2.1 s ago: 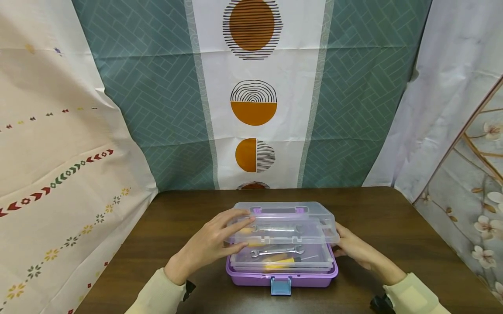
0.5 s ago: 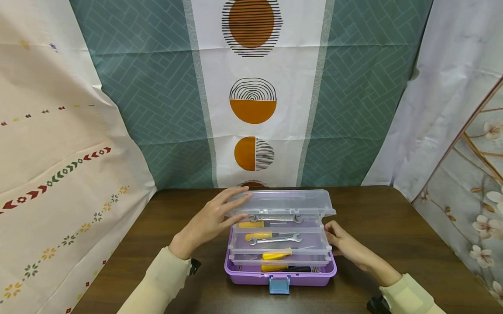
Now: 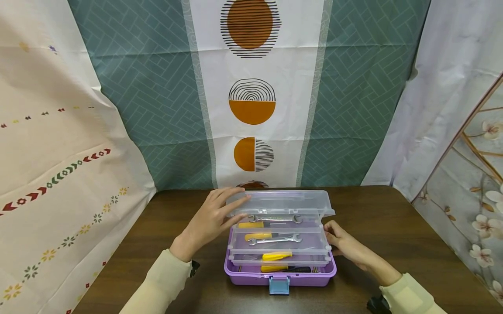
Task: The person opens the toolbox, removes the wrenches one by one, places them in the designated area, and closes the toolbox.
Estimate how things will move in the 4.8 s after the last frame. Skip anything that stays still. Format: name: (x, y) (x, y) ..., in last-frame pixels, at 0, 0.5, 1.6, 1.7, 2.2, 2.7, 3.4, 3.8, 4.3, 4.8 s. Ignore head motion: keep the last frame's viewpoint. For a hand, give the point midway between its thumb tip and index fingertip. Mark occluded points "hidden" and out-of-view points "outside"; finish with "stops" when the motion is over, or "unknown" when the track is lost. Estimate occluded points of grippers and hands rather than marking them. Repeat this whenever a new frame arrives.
clear plastic lid of the purple toolbox: (281, 202) (280, 197) (279, 188) stops
left hand: (246, 209) (244, 205) (242, 191) (242, 191) (236, 186) (229, 187) (227, 186) (228, 182) stops

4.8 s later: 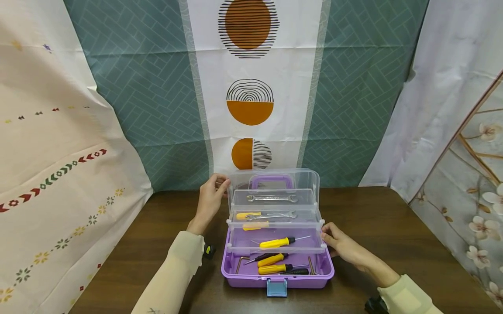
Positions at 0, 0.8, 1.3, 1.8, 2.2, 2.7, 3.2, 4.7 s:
clear plastic lid of the purple toolbox: (274, 189) (273, 191) (273, 191) (273, 193) (272, 193) (272, 195) (272, 198) (272, 205)
left hand: (227, 181) (228, 180) (228, 182) (229, 184) (229, 184) (230, 186) (231, 190) (231, 199)

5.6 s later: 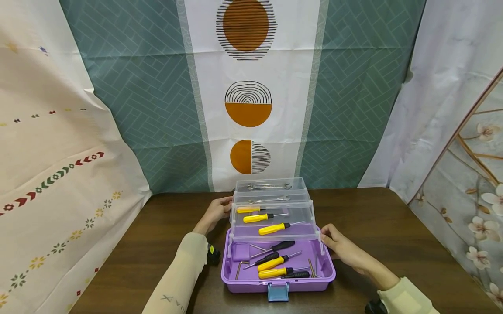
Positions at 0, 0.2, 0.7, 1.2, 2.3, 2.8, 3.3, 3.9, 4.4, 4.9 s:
left hand: (230, 201) (230, 201) (227, 196) (227, 188) (243, 178) (252, 175) (257, 179) (264, 182) (269, 184) (271, 184)

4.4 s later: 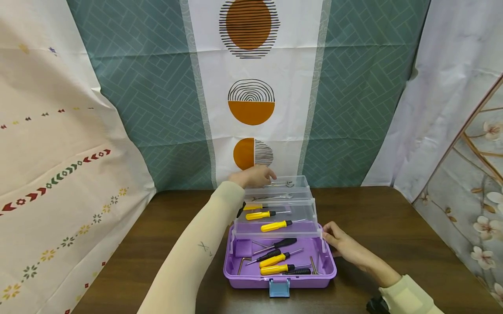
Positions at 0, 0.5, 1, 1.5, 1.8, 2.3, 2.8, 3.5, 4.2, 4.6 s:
silver open-ended wrench: (273, 184) (273, 184) (273, 184) (274, 184) (273, 185) (273, 185) (272, 183) (270, 177) (265, 174) (253, 174)
left hand: (271, 182) (274, 181) (274, 182) (272, 184) (271, 186) (271, 186) (271, 183) (269, 177) (264, 174) (251, 173)

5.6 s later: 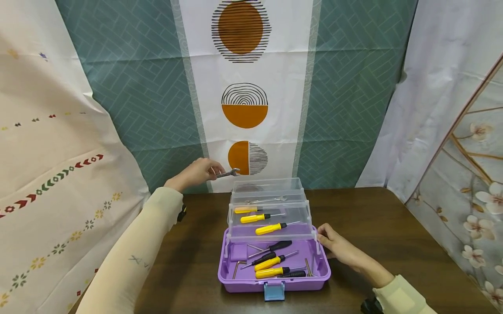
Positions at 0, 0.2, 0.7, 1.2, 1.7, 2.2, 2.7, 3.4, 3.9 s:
silver open-ended wrench: (219, 175) (215, 176) (205, 183) (201, 195) (198, 206) (197, 214) stops
left hand: (216, 175) (211, 175) (200, 182) (197, 195) (195, 206) (194, 215) stops

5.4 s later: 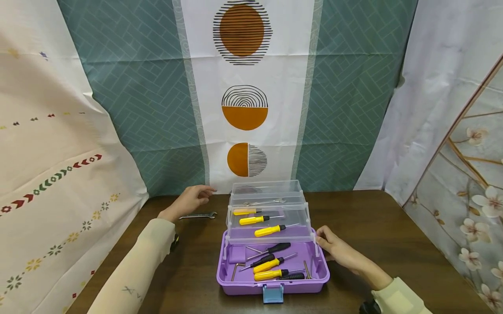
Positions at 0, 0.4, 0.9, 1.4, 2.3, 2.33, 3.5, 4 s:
left hand: (210, 196) (221, 187) (232, 185) (244, 187) (258, 191) (259, 191) (270, 201) (268, 203)

